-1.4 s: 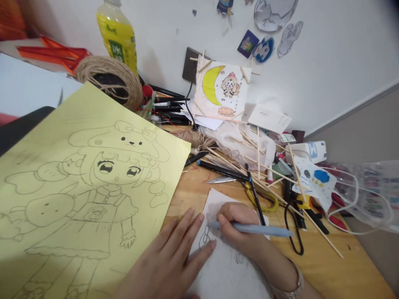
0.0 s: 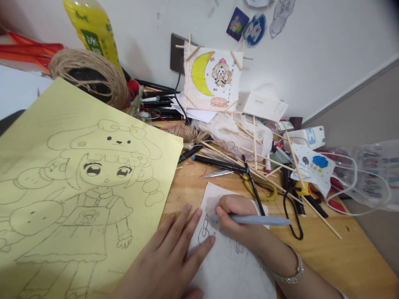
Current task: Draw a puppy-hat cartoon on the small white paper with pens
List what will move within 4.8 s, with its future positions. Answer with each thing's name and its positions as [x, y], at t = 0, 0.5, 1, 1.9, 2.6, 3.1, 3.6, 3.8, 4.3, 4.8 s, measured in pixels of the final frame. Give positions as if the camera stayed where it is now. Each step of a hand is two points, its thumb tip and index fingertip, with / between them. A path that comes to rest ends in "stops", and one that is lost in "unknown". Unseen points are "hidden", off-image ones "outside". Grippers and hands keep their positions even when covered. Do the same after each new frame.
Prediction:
right hand: [217, 208]/[232, 224] [214, 209]/[230, 227] [213, 209]/[225, 227] [218, 202]/[225, 219] [221, 199]/[229, 217] [221, 201]/[230, 218] [221, 201]/[231, 219] [222, 201]/[231, 220] [217, 209]/[231, 226] [219, 207]/[229, 227]

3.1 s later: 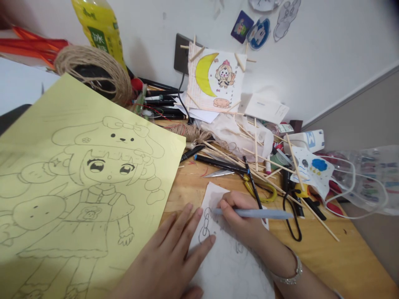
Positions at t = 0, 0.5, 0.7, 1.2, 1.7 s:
right hand: [222, 200]/[231, 218] [222, 201]/[231, 219] [223, 201]/[231, 220] [218, 209]/[231, 226] [220, 207]/[230, 227]

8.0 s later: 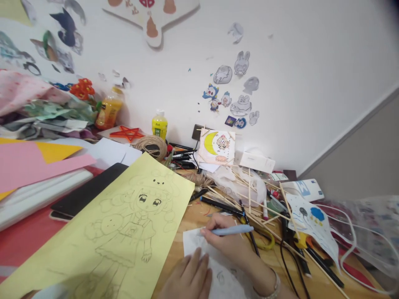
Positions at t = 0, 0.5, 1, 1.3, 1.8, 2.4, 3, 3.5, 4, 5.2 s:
left hand: [207, 281]/[209, 272] [209, 280]/[211, 274] [211, 285]/[212, 275] [211, 286]/[212, 276] [212, 291]/[213, 277] [212, 292]/[214, 276] [212, 285]/[212, 273] [212, 285]/[211, 275] [212, 287]/[211, 277] [211, 290]/[212, 276]

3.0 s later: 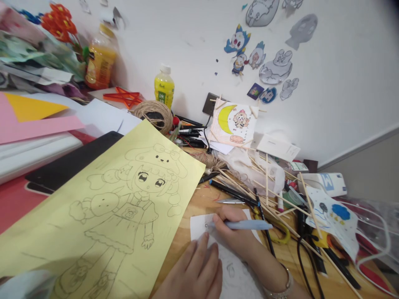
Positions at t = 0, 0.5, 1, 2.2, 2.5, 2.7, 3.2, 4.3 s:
right hand: [216, 214]/[226, 229] [216, 214]/[226, 229] [215, 213]/[225, 228] [217, 212]/[227, 228] [216, 212]/[227, 229] [217, 212]/[227, 228] [212, 218]/[220, 236] [212, 218]/[223, 233]

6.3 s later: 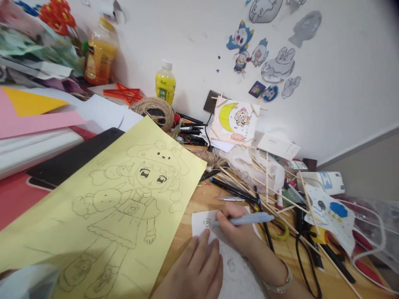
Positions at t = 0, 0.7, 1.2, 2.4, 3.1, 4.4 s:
light blue pen: [242, 220] [257, 217] [334, 255] [318, 248] [295, 231] [268, 236]
small white drawing paper: [229, 259] [229, 259] hidden [237, 265] [242, 285] [241, 272]
left hand: [219, 273]/[220, 257] [216, 265]/[218, 256] unknown
right hand: [218, 212]/[227, 226] [232, 200]/[235, 218] [303, 216]/[293, 233] [301, 217]/[294, 210] [279, 209]/[269, 206] [240, 223]/[243, 227]

